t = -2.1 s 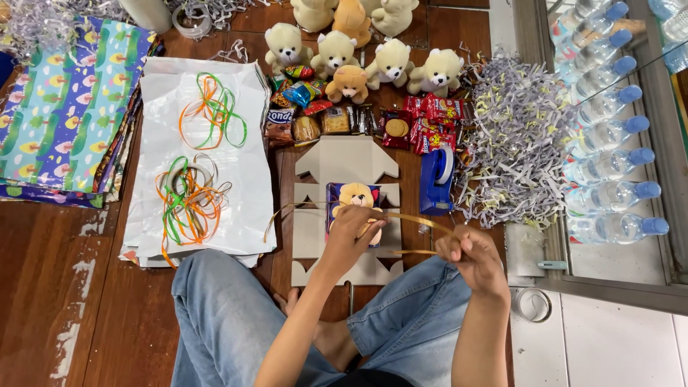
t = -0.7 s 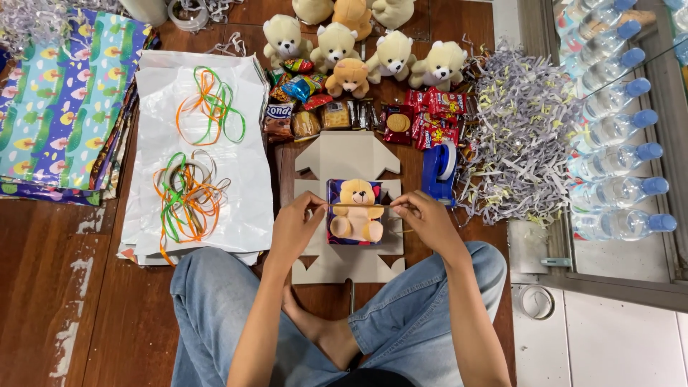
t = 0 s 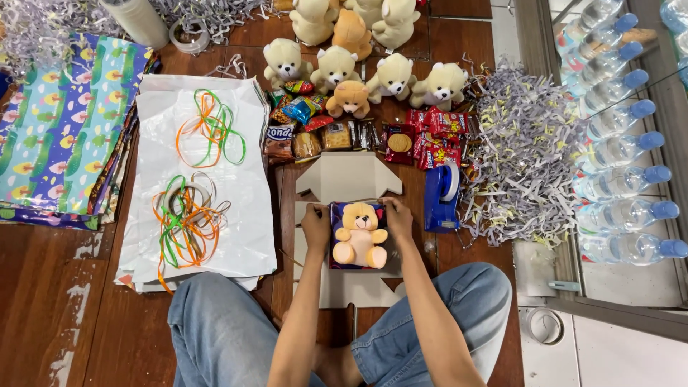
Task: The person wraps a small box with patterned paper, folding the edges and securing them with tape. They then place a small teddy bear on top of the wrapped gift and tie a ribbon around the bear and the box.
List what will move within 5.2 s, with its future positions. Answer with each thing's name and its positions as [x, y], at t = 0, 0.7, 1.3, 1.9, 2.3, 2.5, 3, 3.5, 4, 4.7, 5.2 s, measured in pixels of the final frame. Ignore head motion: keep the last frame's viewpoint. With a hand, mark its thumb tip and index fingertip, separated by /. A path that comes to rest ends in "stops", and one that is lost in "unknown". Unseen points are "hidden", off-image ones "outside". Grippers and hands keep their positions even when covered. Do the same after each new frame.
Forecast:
thin gold ribbon: [353, 201] [358, 208] [362, 210] [388, 253] [391, 251] [390, 253] [393, 254] [394, 250] [395, 251] [318, 265] [317, 265]
peach teddy bear: [359, 235] [364, 248] [360, 259] [356, 258] [361, 260] [362, 259] [368, 261] [368, 253] [367, 255] [364, 267] [364, 267]
gift box wrapped in purple patterned paper: [358, 234] [358, 240] [354, 243] [351, 246] [355, 249] [358, 248] [364, 249] [364, 250] [363, 252] [359, 259] [359, 259]
left hand: [325, 207]/[324, 210] [323, 215]/[326, 214] [337, 225]/[329, 226] [335, 230]/[321, 241] [328, 248]/[325, 248] [339, 254]/[331, 243] [344, 257]/[334, 237] [345, 249]/[341, 254] [343, 253]/[339, 253] [292, 270]/[299, 272] [280, 255]/[289, 273]
right hand: [386, 200]/[381, 199] [385, 206]/[377, 206] [383, 212]/[378, 212] [394, 258]/[387, 250] [395, 253]/[384, 246] [390, 251]/[382, 250] [392, 253]/[386, 248] [393, 249]/[388, 245] [395, 250]/[388, 247] [432, 285]/[417, 268] [447, 272]/[425, 280]

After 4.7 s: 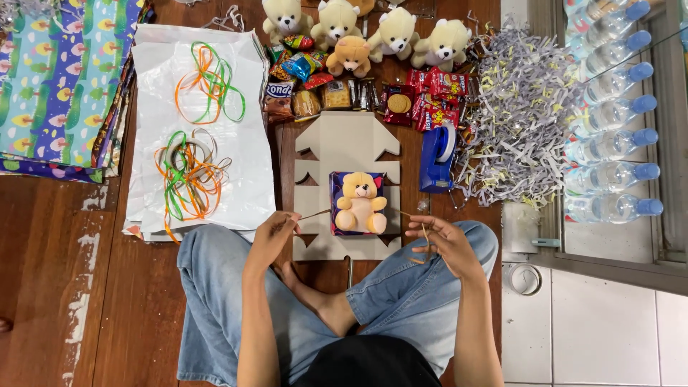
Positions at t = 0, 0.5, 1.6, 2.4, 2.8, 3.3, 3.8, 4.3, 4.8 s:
thin gold ribbon: [318, 214] [319, 211] [361, 195] [372, 195] [375, 205] [380, 200] [370, 197] [362, 209] [362, 214]
left hand: [294, 218]/[301, 221] [284, 201]/[292, 218] [345, 191]/[348, 188] [370, 194]/[375, 200] [373, 193]/[376, 198] [378, 199]/[380, 201] [347, 192]/[350, 194] [277, 209]/[282, 210] [321, 207]/[315, 192]
right hand: [426, 234]/[413, 219] [441, 219]/[420, 227] [378, 194]/[371, 192] [378, 197]/[373, 190] [386, 205]/[376, 199] [386, 204]/[382, 189] [407, 191]/[402, 188] [442, 205]/[443, 198] [413, 204]/[414, 196]

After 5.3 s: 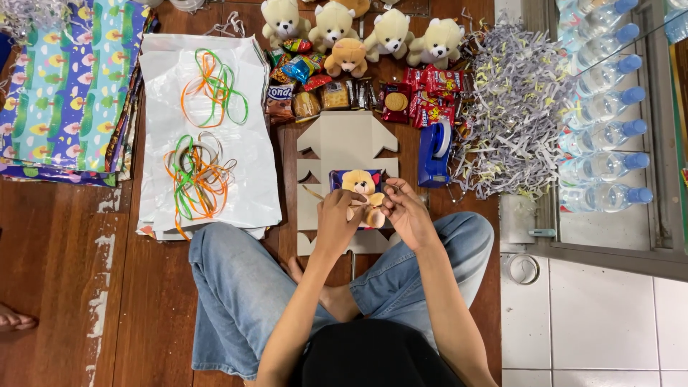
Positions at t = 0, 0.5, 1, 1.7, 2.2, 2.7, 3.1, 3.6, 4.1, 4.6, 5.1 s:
left hand: [365, 207]/[364, 204] [380, 212]/[381, 209] [367, 221]/[361, 218] [368, 222]/[361, 218] [369, 219]/[362, 219] [351, 212]/[348, 208] [348, 206]/[348, 202] [335, 216]/[334, 205] [334, 207]/[334, 208] [335, 205]/[326, 219] [335, 208]/[331, 222]
right hand: [394, 196]/[390, 182] [387, 200]/[387, 183] [375, 209]/[366, 187] [371, 208]/[364, 186] [377, 206]/[370, 187] [380, 207]/[374, 199] [388, 210]/[383, 209] [387, 214]/[385, 198] [390, 203]/[385, 204] [385, 206]/[390, 214] [392, 210]/[394, 220]

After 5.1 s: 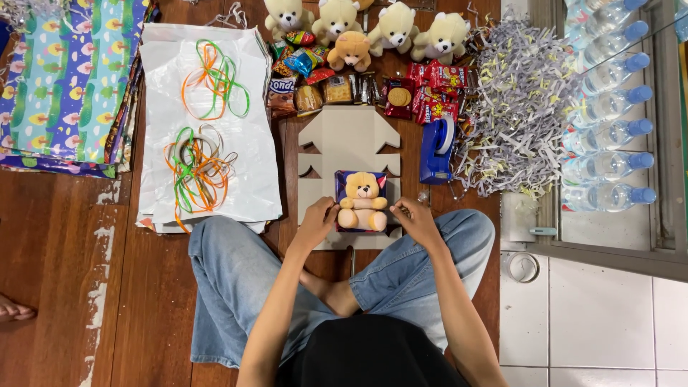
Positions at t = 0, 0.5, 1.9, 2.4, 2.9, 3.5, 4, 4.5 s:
thin gold ribbon: [362, 209] [361, 211] [357, 229] [358, 227] [356, 219] stops
peach teddy bear: [362, 202] [361, 204] [354, 218] [356, 206] stops
gift box wrapped in purple patterned paper: [360, 201] [358, 204] [354, 218] stops
left hand: [336, 202]/[332, 216] [336, 211]/[331, 222] [341, 229]/[328, 239] [347, 228]/[336, 235] [357, 222]/[352, 229] [343, 216]/[351, 221] [348, 222]/[357, 217] [348, 221]/[353, 203]
right hand: [393, 204]/[396, 215] [386, 210]/[390, 219] [378, 230]/[382, 237] [369, 215]/[365, 224] [361, 221]/[354, 218] [369, 219]/[360, 215] [362, 222]/[359, 219] [358, 222]/[357, 211]

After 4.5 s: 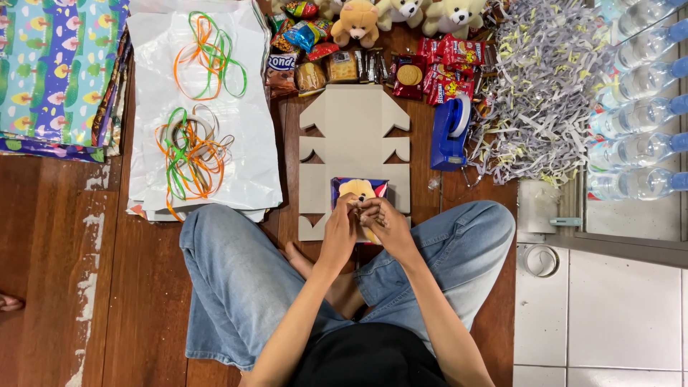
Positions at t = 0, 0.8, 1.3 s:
left hand: [351, 216]/[357, 198] [358, 211]/[357, 212] [354, 210]/[355, 212]
right hand: [362, 216]/[361, 205] [363, 215]/[359, 212] [363, 221]/[359, 220]

